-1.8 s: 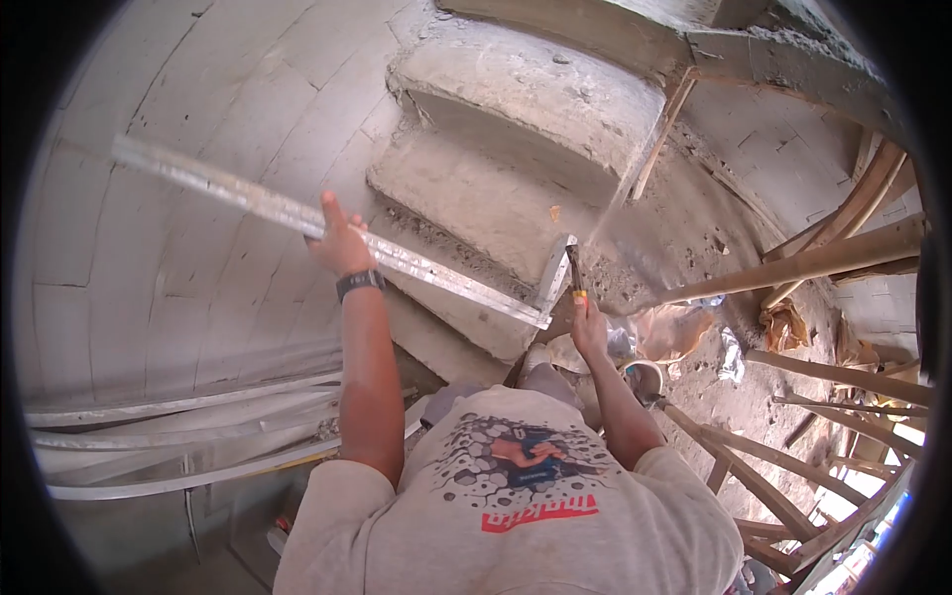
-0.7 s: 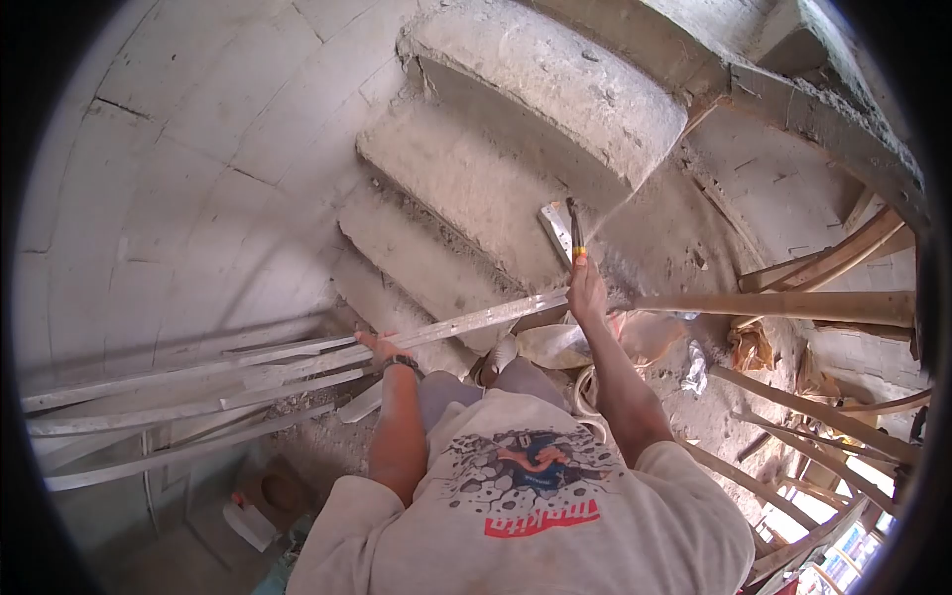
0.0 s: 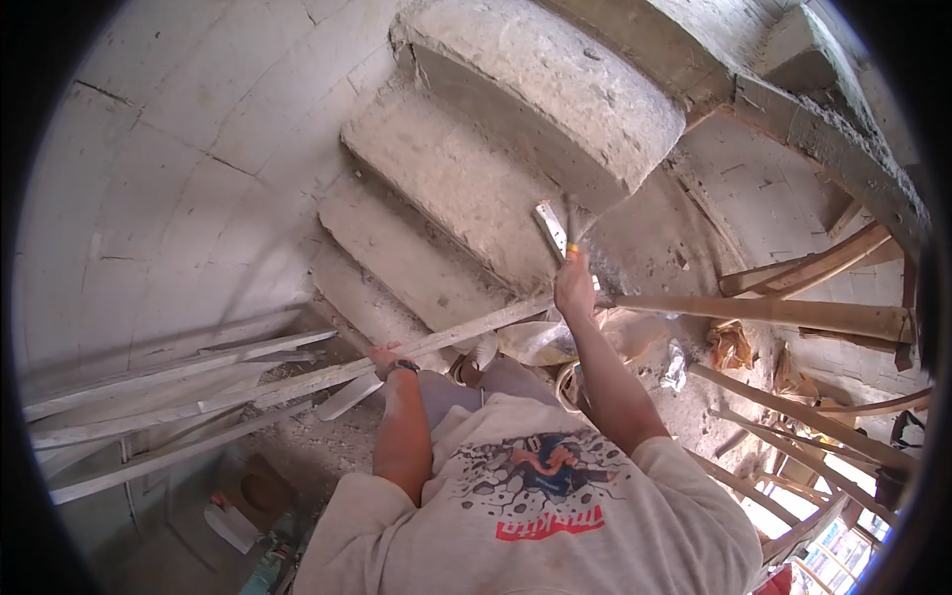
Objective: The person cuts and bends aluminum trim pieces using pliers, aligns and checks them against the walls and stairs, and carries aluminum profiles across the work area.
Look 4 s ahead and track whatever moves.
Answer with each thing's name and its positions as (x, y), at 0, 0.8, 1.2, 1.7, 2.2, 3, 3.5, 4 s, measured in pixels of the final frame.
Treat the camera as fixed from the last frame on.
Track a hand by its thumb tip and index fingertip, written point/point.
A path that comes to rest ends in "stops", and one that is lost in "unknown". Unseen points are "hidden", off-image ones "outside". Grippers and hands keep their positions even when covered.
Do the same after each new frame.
L-shaped aluminum profile: (424, 347) (421, 347) (418, 346) (417, 344) (338, 296) (473, 143) (514, 109) (525, 115)
orange-handled pliers: (573, 231) (565, 225) (564, 235) (560, 249) (586, 275) (546, 239) (549, 256) (552, 249)
left hand: (369, 345)/(377, 343) (370, 345)/(382, 346) (371, 344)/(384, 347) (368, 341)/(383, 338) (266, 271)/(271, 278) (528, 140)/(495, 132) (560, 121)/(531, 114) (569, 105)/(534, 97)
right hand: (569, 254)/(573, 262) (569, 246)/(570, 258) (565, 258)/(569, 270) (567, 261)/(574, 268) (584, 295)/(579, 306) (548, 271)/(557, 263) (550, 281)/(557, 279) (548, 269)/(558, 269)

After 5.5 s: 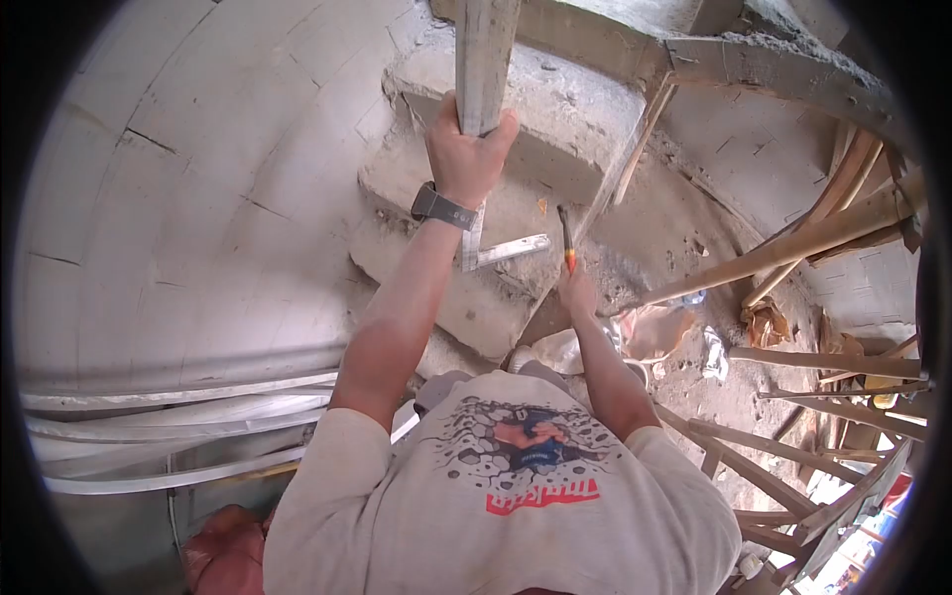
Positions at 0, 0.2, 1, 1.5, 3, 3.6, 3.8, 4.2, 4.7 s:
L-shaped aluminum profile: (479, 112) (471, 115) (452, 122) (404, 145) (354, 306) (386, 327) (402, 321) (418, 319) (424, 320)
orange-handled pliers: (568, 242) (561, 251) (560, 262) (555, 279) (541, 282) (532, 293) (533, 285) (537, 285) (551, 257)
left hand: (510, 123)/(487, 120) (504, 112)/(481, 112) (489, 112)/(472, 113) (448, 140)/(437, 136) (318, 321)/(309, 306) (349, 365)/(346, 353) (364, 368)/(371, 357) (383, 368)/(390, 361) (388, 368)/(394, 360)
right hand: (565, 276)/(574, 275) (559, 274)/(570, 274) (559, 284)/(568, 286) (554, 299)/(563, 303) (539, 304)/(547, 308) (530, 310)/(539, 315) (535, 301)/(546, 303) (538, 304)/(547, 308) (549, 280)/(560, 279)

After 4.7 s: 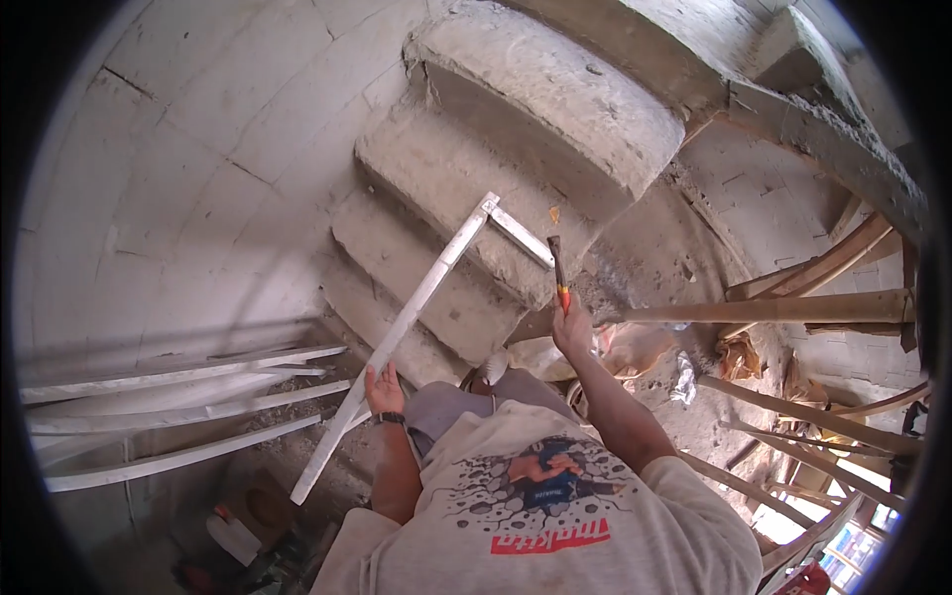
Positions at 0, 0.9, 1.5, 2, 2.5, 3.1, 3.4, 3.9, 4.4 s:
L-shaped aluminum profile: (409, 318) (402, 319) (367, 325) (357, 226) (372, 169) (395, 167) (468, 135) (478, 151) (428, 175)
orange-handled pliers: (561, 275) (572, 278) (555, 287) (562, 281) (542, 280) (555, 264) stops
left hand: (366, 368)/(372, 359) (363, 365)/(367, 354) (345, 348)/(337, 335) (407, 234)/(374, 195) (428, 183)/(382, 152) (454, 171)/(424, 156) (517, 147)/(497, 142) (525, 174)/(505, 158) (479, 194)/(461, 173)
right hand: (556, 300)/(566, 300) (565, 302)/(572, 305) (554, 311)/(563, 314) (557, 302)/(563, 306) (540, 308)/(548, 309) (551, 292)/(560, 296) (550, 290)/(553, 296) stops

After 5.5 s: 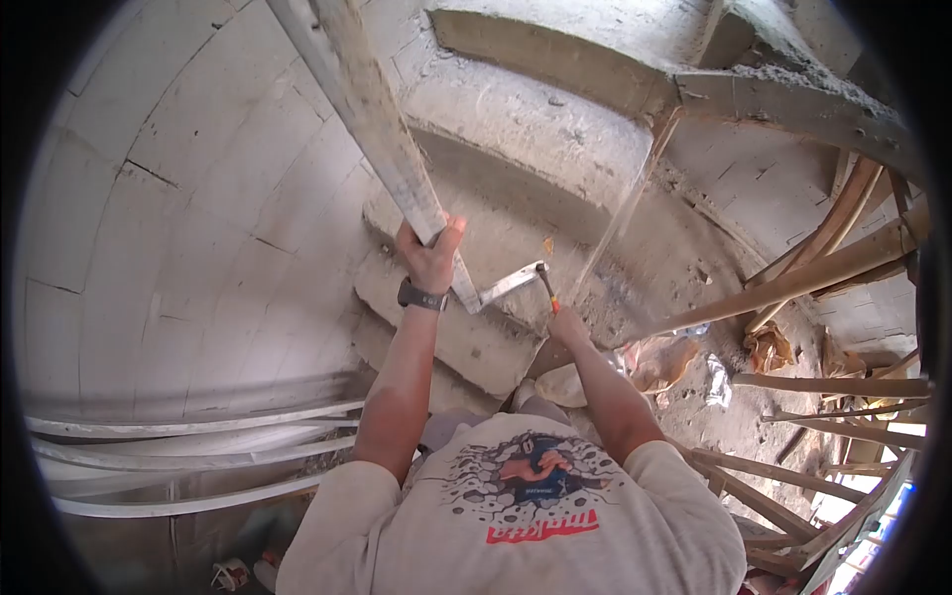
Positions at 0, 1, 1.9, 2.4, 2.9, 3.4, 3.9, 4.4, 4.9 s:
L-shaped aluminum profile: (422, 213) (459, 197) (402, 219) (409, 214) (417, 215) (343, 253) (287, 354) (260, 408) (243, 416)
orange-handled pliers: (549, 290) (548, 264) (537, 257) (527, 271) (535, 251) (545, 281) (529, 260) stops
left hand: (453, 225)/(442, 225) (487, 205)/(471, 206) (431, 214)/(425, 224) (438, 210)/(429, 216) (446, 210)/(439, 219) (370, 242)/(362, 247) (244, 351)/(258, 344) (206, 417)/(220, 406) (208, 425)/(221, 417)
right hand: (550, 317)/(558, 321) (549, 288)/(560, 293) (538, 280)/(549, 282) (533, 294)/(541, 296) (536, 276)/(547, 279) (541, 302)/(554, 304) (472, 274)/(481, 271) (439, 286)/(439, 292) (423, 276)/(425, 274)

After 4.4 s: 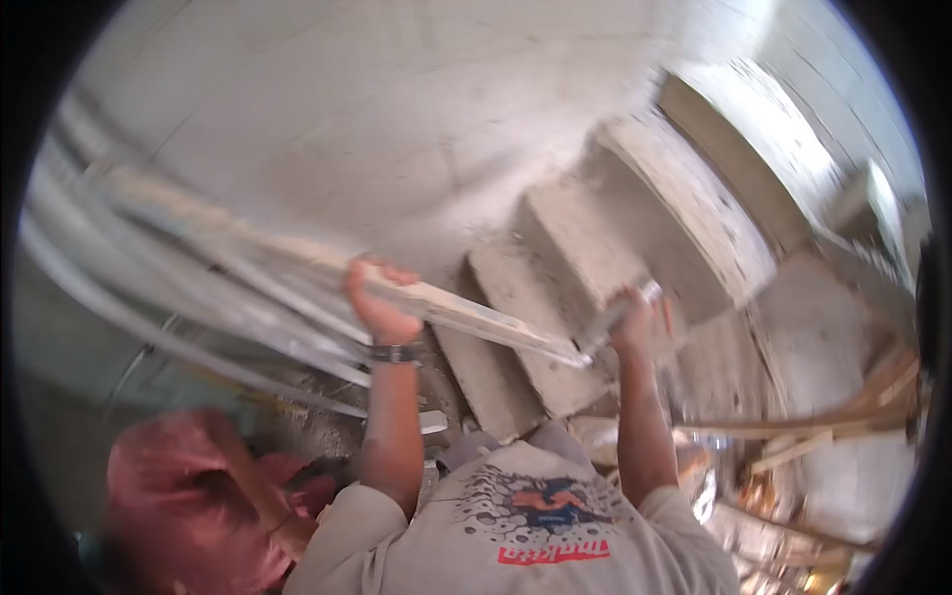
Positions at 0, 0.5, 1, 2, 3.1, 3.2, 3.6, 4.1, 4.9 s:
L-shaped aluminum profile: (409, 293) (371, 291) (378, 298) (343, 350) (180, 440) (180, 441) (162, 436) (153, 406) (158, 396)
left hand: (351, 261)/(375, 262) (347, 272)/(363, 274) (344, 277)/(350, 277) (303, 339)/(317, 340) (198, 430)/(206, 428) (202, 431)/(206, 429) (175, 429)/(183, 430) (166, 401)/(172, 405) (157, 390)/(162, 392)
right hand: (628, 287)/(623, 292) (632, 271)/(627, 271) (637, 233)/(636, 232) (593, 214)/(593, 214) (193, 400)/(203, 381) (186, 410)/(195, 391) (173, 421)/(173, 408) (153, 381)/(155, 372) (156, 375)/(155, 367)

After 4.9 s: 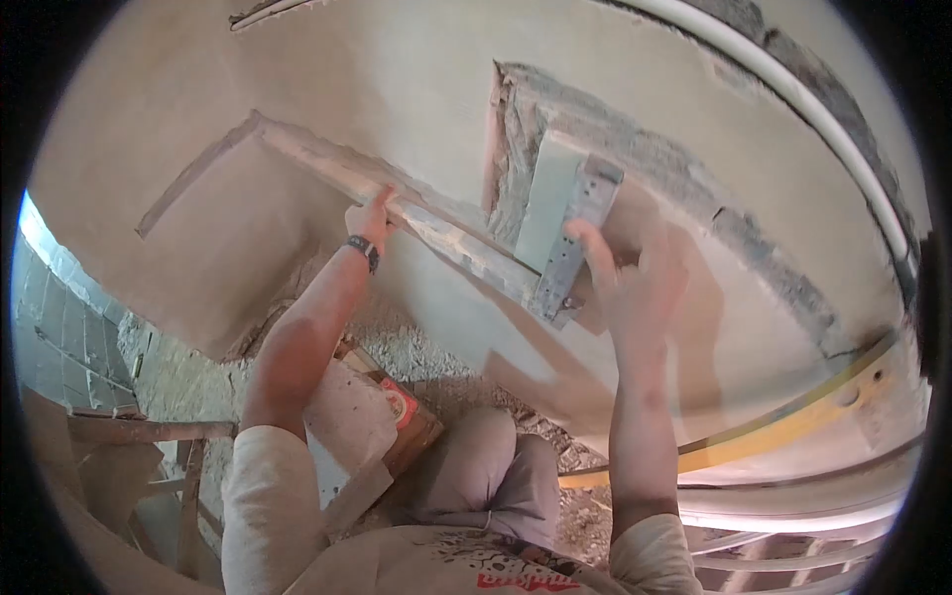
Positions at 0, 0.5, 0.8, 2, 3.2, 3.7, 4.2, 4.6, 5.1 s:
L-shaped aluminum profile: (409, 217) (403, 224) (402, 225) (411, 226) (397, 217) (389, 217) (390, 217) (395, 219) (405, 222)
right hand: (580, 229)/(622, 218) (566, 247)/(625, 181) (567, 248)/(622, 186) (561, 236)/(634, 192) (558, 229)/(607, 205) (562, 222)/(615, 205) (564, 222)/(615, 208) (556, 228)/(594, 206) (559, 232)/(616, 210)

